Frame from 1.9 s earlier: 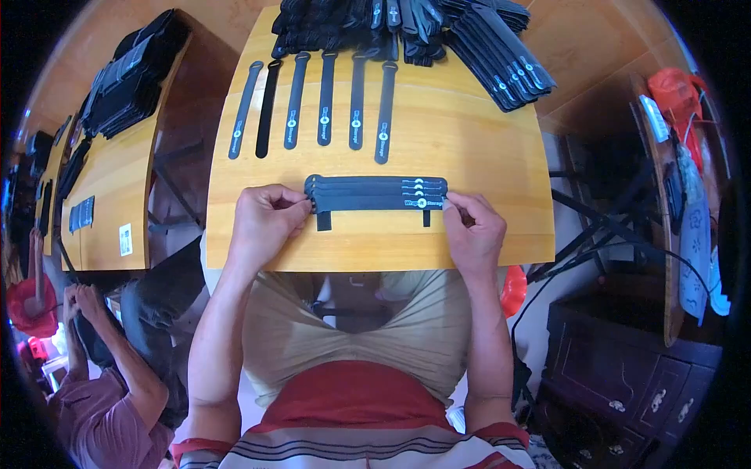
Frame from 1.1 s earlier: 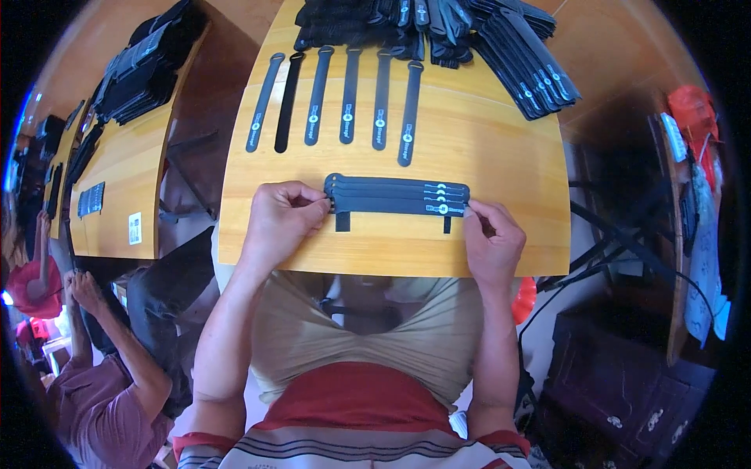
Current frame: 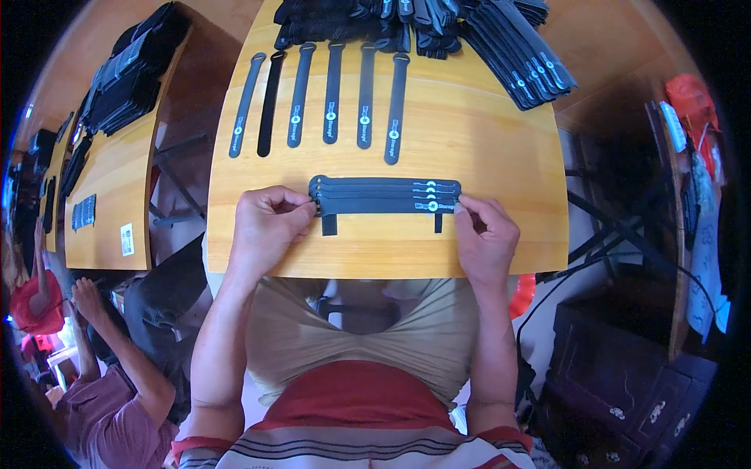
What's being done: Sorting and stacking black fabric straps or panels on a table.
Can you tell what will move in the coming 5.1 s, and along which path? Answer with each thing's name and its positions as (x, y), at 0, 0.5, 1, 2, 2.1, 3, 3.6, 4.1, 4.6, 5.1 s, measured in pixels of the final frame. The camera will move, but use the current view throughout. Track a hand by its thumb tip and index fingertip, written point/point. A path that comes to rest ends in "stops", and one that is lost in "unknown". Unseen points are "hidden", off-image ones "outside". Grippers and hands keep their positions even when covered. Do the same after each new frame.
dark gray logo strap: (397, 108) (397, 108) (397, 108) (397, 108) (397, 108) (397, 108) (397, 108) (399, 101) (423, 104) (464, 126)
left hand: (312, 207)/(311, 207) (312, 205)/(312, 207) (309, 203)/(309, 205) (317, 198)/(315, 201) (318, 198)/(315, 201) (329, 228)/(326, 201) (325, 243)/(320, 204) (325, 242)/(318, 203) (325, 242)/(316, 201) (323, 252)/(306, 209)
right hand: (460, 207)/(462, 198) (461, 208)/(461, 199) (457, 205)/(457, 199) (461, 202)/(462, 193) (461, 202)/(462, 193) (342, 237)/(358, 197) (433, 231)/(449, 201) (390, 159)/(404, 156) (455, 150)/(455, 143) (485, 196)/(488, 192)

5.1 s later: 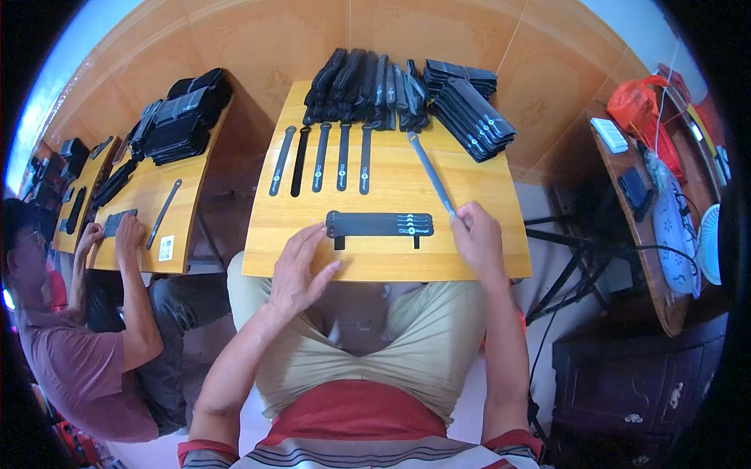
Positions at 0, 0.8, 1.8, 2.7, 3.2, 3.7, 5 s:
dark gray logo strap: (432, 175) (375, 283) (383, 243) stops
left hand: (334, 264)/(325, 228) (311, 269)/(325, 257) (329, 239)/(332, 232) (329, 236)/(329, 237) stops
right hand: (453, 224)/(456, 222) (421, 295)/(421, 283) (439, 249)/(438, 239) (440, 237)/(439, 233) stops

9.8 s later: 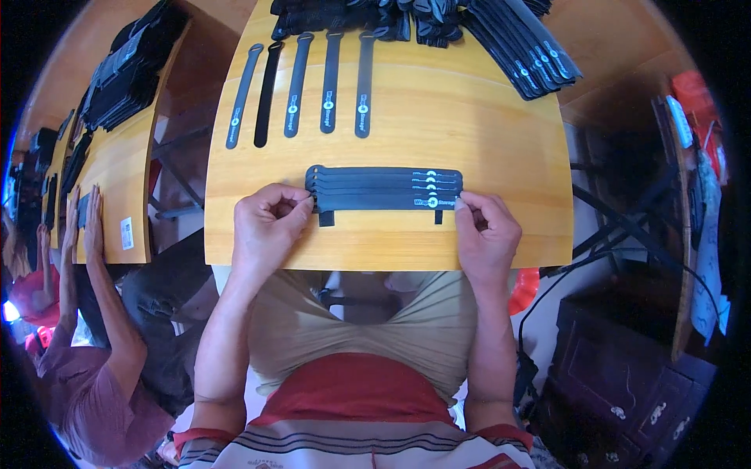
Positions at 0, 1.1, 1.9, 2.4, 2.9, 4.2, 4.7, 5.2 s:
dark gray logo strap: (364, 83) (364, 83) (364, 83) (364, 83) (364, 83) (389, 146) (339, 261) (373, 229)
left hand: (309, 201)/(307, 203) (308, 197)/(310, 190) (380, 250)/(369, 201) (376, 247)/(365, 199) (337, 245)/(327, 196) (337, 240)/(307, 181) (278, 229)/(269, 190) (307, 227)/(311, 212)
right hand: (462, 204)/(463, 198) (460, 201)/(461, 196) (401, 227)/(406, 203) (387, 232)/(396, 201) (426, 224)/(434, 199) (423, 184)/(430, 177) (425, 279)/(421, 269) (461, 222)/(461, 211)

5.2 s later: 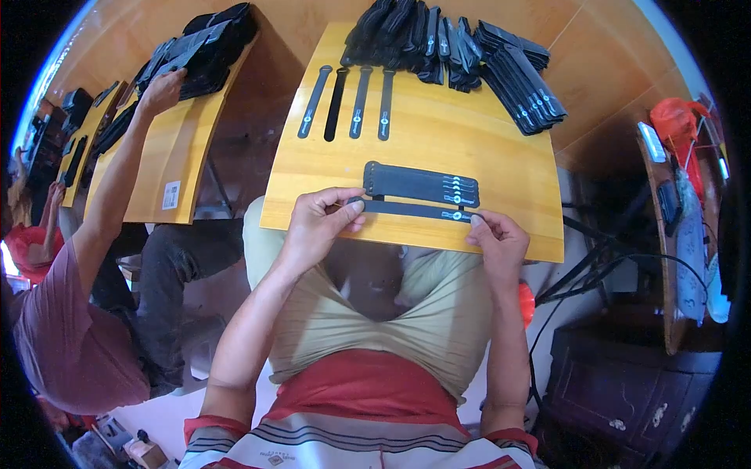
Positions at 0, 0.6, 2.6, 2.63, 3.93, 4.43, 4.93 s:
dark gray logo strap: (414, 210) (421, 196) stops

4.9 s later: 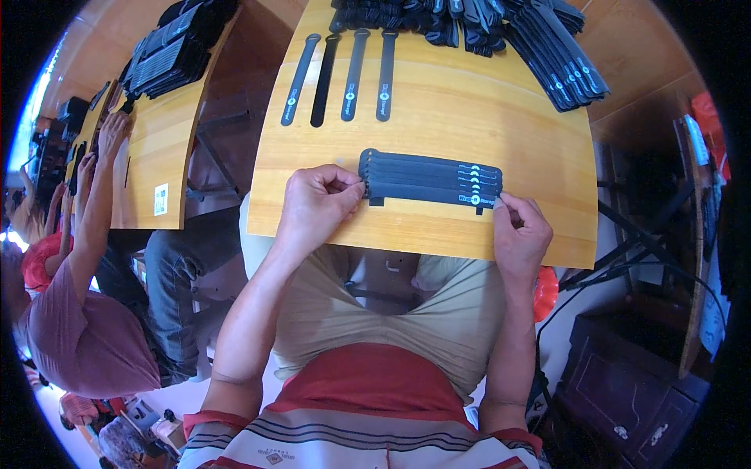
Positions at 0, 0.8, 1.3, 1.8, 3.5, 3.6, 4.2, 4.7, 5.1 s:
dark gray logo strap: (429, 193) (430, 195) (433, 194) (436, 196) (409, 208) stops
dark gray logo strap: (386, 75) (386, 75) (386, 75) (386, 75) (389, 70) (388, 69) (420, 72) (380, 241) (405, 235)
left hand: (360, 188)/(359, 189) (359, 187)/(358, 189) (358, 188)/(357, 189) (357, 187)/(356, 189) (375, 232)/(369, 181) (377, 231)/(371, 181) (377, 232)/(371, 183) (330, 219)/(331, 180) (340, 217)/(339, 198)

